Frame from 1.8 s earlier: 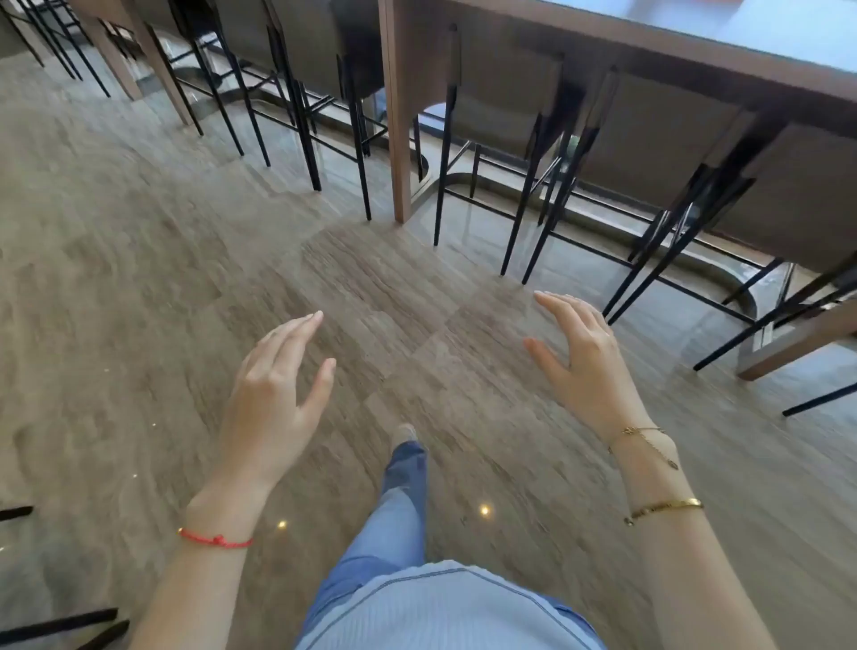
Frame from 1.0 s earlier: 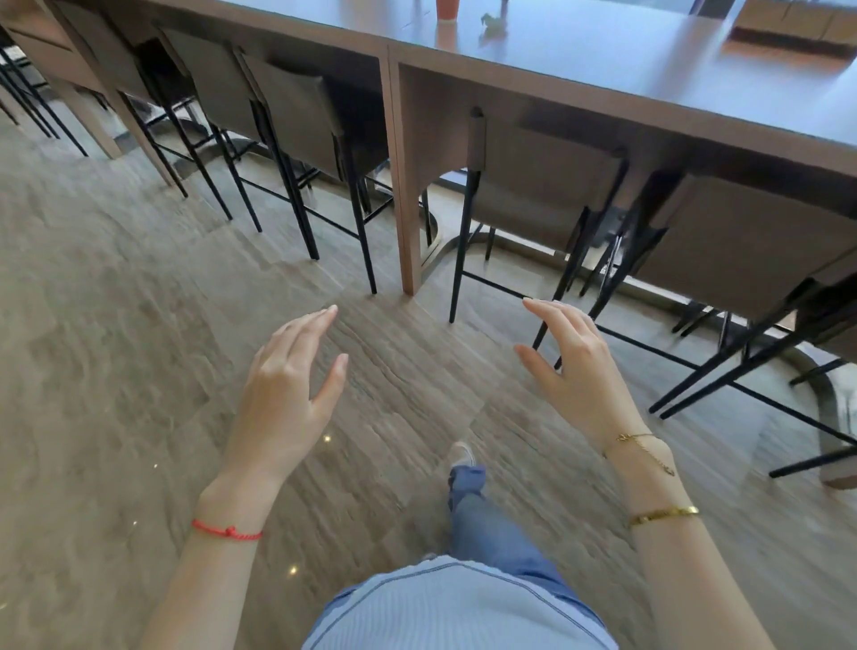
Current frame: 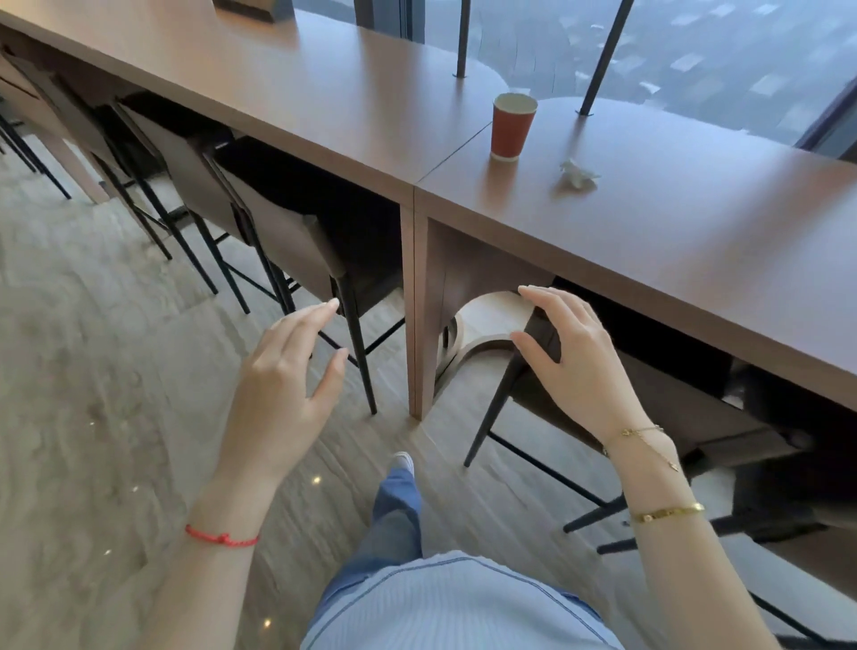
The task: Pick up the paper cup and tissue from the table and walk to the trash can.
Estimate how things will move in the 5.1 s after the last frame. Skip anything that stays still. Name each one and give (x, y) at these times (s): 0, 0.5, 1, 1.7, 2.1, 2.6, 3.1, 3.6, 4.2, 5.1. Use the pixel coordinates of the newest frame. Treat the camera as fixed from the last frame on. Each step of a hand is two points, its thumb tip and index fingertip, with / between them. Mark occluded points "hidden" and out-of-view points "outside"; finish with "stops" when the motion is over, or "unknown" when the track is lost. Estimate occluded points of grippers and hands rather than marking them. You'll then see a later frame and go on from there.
red paper cup: (512, 127) (512, 127) (512, 127) (514, 127) (485, 156) (461, 265) (595, 536) hidden hidden hidden
crumpled white tissue: (578, 176) (578, 176) (578, 176) (568, 179) (568, 209) (529, 366) outside hidden hidden hidden
left hand: (342, 352)/(335, 305) (378, 171)/(382, 137) (485, 128)/(477, 80) (519, 132)/(505, 92) (484, 165)/(478, 118) (436, 281)/(458, 228) (550, 560)/(623, 511) unknown
right hand: (518, 333)/(523, 288) (490, 183)/(502, 154) (570, 154)/(580, 135) (576, 173)/(569, 176) (567, 203)/(565, 201) (522, 358)/(515, 363) outside unknown

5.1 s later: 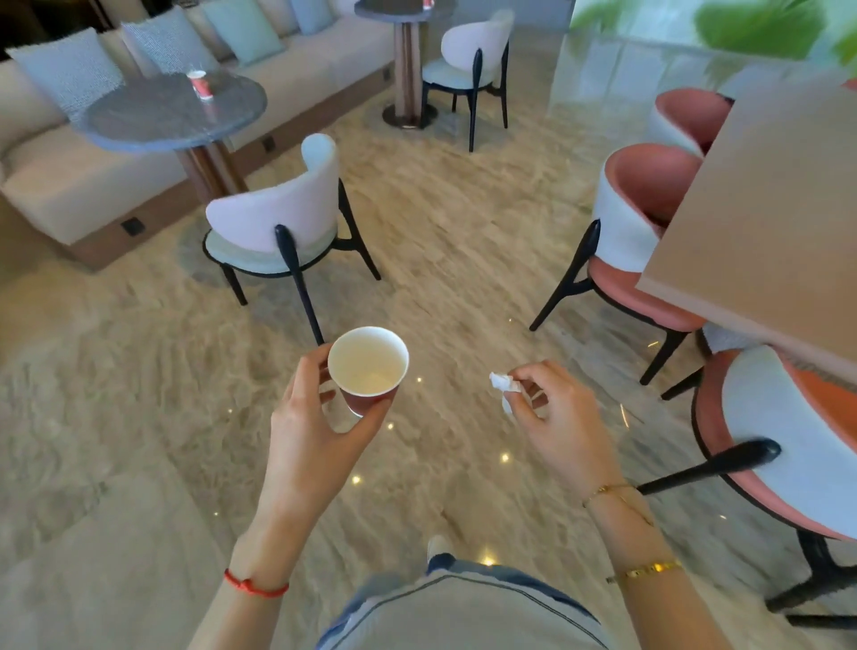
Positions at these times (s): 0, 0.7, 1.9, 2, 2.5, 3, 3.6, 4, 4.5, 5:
red paper cup: (368, 369) (378, 121) (478, 14) (488, 9) outside outside outside outside (735, 40) (733, 53)
crumpled white tissue: (505, 386) (453, 146) (518, 33) (526, 31) outside outside outside outside (747, 33) (742, 33)
left hand: (393, 405)/(348, 353) (389, 136)/(369, 111) (481, 20)/(474, 6) (491, 16)/(485, 2) outside outside outside outside (732, 37)/(738, 33) (739, 25)/(744, 25)
right hand: (510, 389)/(509, 385) (456, 157)/(455, 154) (519, 45)/(519, 45) (526, 44)/(527, 43) (573, 9)/(574, 9) (625, 11)/(626, 9) (691, 5)/(690, 5) (730, 10)/(728, 11) (745, 42)/(744, 46) (763, 29)/(771, 30)

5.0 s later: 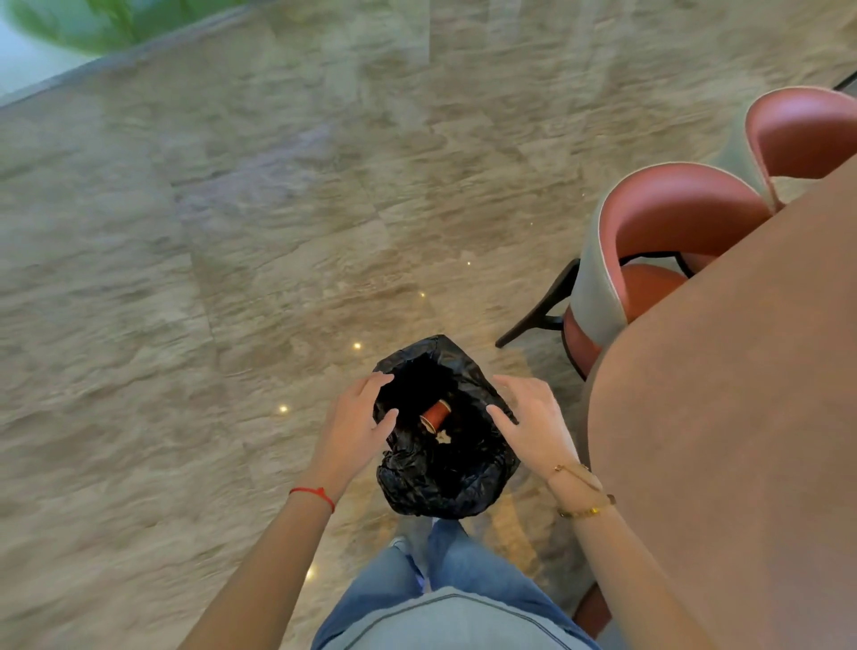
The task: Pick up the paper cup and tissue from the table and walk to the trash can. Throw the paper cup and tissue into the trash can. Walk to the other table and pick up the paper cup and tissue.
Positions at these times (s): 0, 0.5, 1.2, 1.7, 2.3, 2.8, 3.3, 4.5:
left hand: (395, 408)/(391, 376) (380, 415)/(379, 381) (370, 602)/(402, 562) outside unknown
right hand: (491, 405)/(496, 375) (528, 425)/(538, 388) outside outside unknown

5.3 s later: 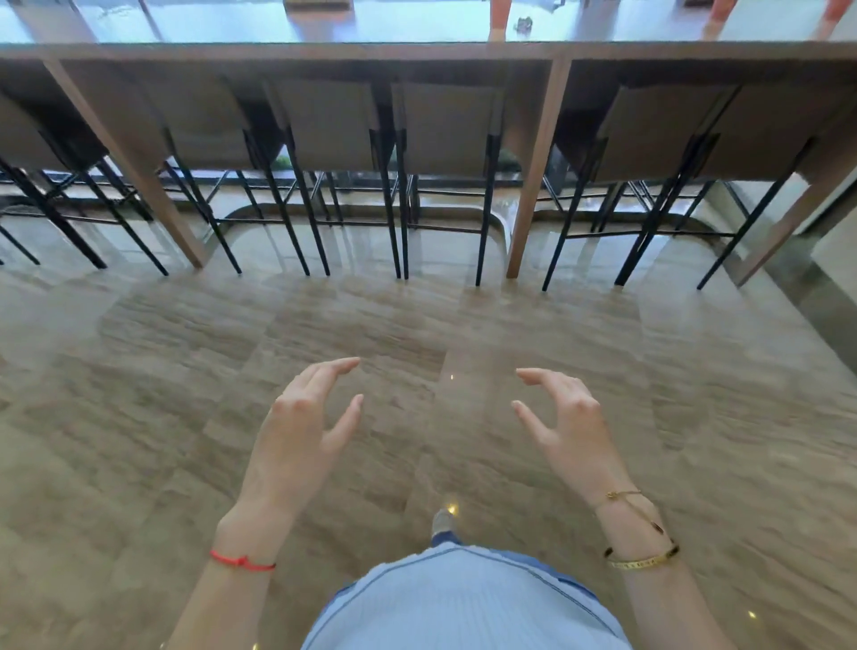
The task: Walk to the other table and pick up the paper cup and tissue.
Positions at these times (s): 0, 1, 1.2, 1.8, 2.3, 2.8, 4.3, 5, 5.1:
red paper cup: (499, 13) (499, 13) (499, 13) (499, 13) (499, 13) (498, 15) (603, 81) (644, 201) (662, 226)
crumpled white tissue: (524, 24) (524, 24) (524, 24) (524, 24) (524, 24) (521, 28) (599, 124) (569, 240) (572, 263)
left hand: (358, 403)/(356, 366) (473, 106)/(472, 91) (486, 87)/(485, 74) (513, 29)/(507, 11) (508, 10)/outside (507, 12)/outside (589, 77)/(610, 58) (616, 189)/(665, 181) (630, 213)/(684, 208)
right hand: (516, 406)/(517, 375) (538, 130)/(542, 118) (543, 107)/(547, 97) (558, 32)/(559, 23) (531, 13)/(531, 5) (520, 23)/(521, 26) (597, 123)/(604, 117) (572, 239)/(579, 239) (576, 261)/(586, 264)

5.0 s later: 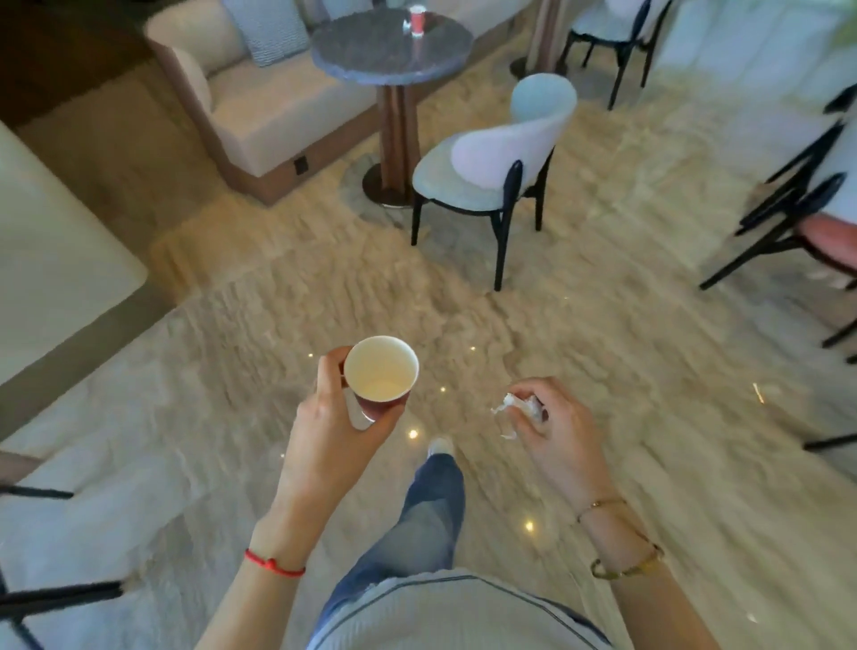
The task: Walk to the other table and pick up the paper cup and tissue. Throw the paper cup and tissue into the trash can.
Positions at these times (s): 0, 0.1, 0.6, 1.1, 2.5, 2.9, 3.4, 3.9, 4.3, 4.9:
red paper cup: (380, 377) (421, 329) (552, 168) (633, 102) outside outside outside outside outside outside
crumpled white tissue: (522, 406) (551, 374) (649, 226) (713, 155) (802, 9) outside outside outside outside outside
left hand: (405, 410)/(358, 356) (443, 360)/(406, 307) (560, 185)/(549, 140) (641, 112)/(636, 79) outside outside outside outside outside outside
right hand: (510, 409)/(508, 398) (538, 376)/(537, 362) (636, 227)/(641, 217) (700, 155)/(704, 147) (792, 9)/(797, 5) outside outside outside outside outside

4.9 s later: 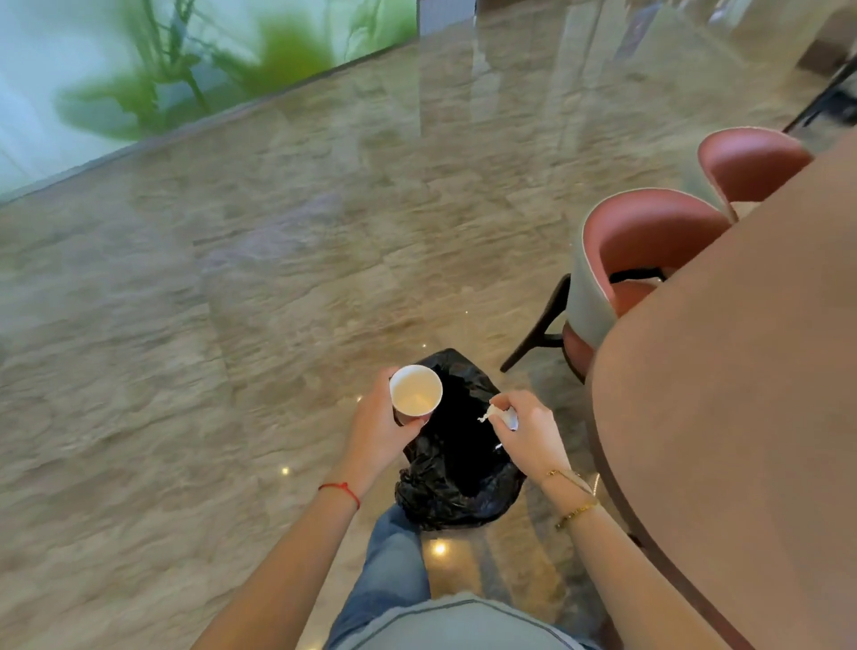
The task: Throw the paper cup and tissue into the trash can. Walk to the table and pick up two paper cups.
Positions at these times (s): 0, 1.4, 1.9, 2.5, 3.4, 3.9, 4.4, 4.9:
left hand: (434, 416)/(404, 373) (471, 365)/(490, 354) outside outside unknown
right hand: (495, 415)/(491, 405) (545, 475)/(574, 462) outside unknown

